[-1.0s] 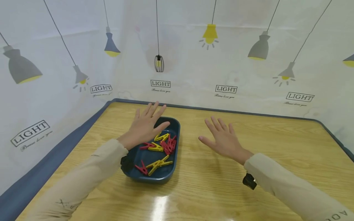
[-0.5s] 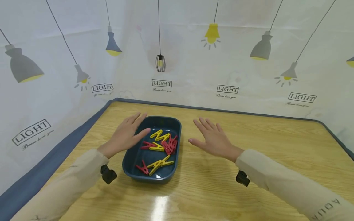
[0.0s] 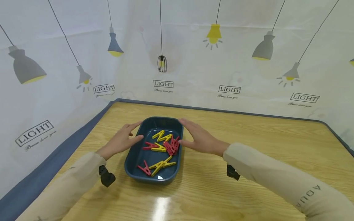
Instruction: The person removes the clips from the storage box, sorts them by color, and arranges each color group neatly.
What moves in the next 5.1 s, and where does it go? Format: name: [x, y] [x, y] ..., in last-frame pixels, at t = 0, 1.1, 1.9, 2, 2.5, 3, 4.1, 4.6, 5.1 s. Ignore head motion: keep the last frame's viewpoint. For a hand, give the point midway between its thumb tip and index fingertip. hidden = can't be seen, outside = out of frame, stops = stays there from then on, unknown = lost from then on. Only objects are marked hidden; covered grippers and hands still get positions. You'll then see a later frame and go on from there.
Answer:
right hand: [179, 129] [159, 128] [149, 131] [148, 133] [148, 137] [145, 137] [146, 141] stops

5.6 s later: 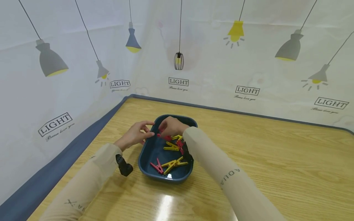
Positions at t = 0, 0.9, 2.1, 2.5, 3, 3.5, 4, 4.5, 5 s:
red clothespin: [164, 137] [195, 123] [205, 140] [205, 141] [207, 141] [207, 142] [208, 140] [208, 141] [205, 139]
right hand: [161, 132] [191, 117] [201, 138] [202, 139] [208, 141] [209, 139] [211, 136] [209, 137] [206, 135]

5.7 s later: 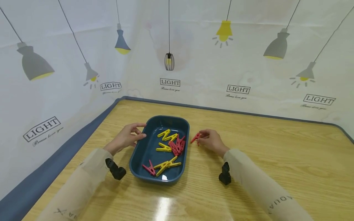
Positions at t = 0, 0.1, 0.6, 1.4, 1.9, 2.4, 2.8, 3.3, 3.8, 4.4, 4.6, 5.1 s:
right hand: [198, 134] [198, 135] [198, 136] [191, 132] [171, 137] [157, 152] [153, 158] [151, 161] [151, 161] [152, 158] [151, 159] [154, 161]

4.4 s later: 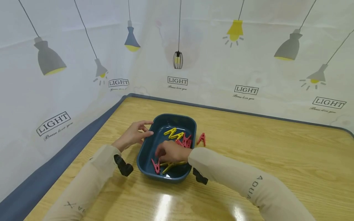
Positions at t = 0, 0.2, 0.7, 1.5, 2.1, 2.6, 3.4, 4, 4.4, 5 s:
red clothespin: [156, 166] [156, 166] [156, 166] [156, 161] [170, 148] [196, 128] [217, 134] [215, 138] stops
right hand: [159, 156] [158, 157] [161, 159] [162, 157] [177, 145] [202, 130] [219, 135] [218, 141] [217, 141] [218, 135]

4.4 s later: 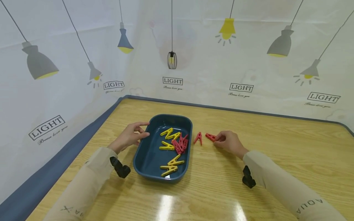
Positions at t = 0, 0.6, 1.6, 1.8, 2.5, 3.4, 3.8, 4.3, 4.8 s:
right hand: [214, 140] [215, 133] [213, 138] [212, 139] [212, 140] [212, 141] [213, 140] [210, 136] [195, 134]

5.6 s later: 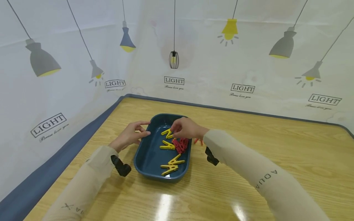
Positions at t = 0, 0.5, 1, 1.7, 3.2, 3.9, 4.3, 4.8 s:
red clothespin: [177, 145] [177, 145] [177, 145] [176, 146] [185, 131] [220, 133] [225, 136] [223, 139]
right hand: [173, 133] [172, 137] [172, 140] [171, 140] [187, 127] [222, 128] [226, 131] [228, 137]

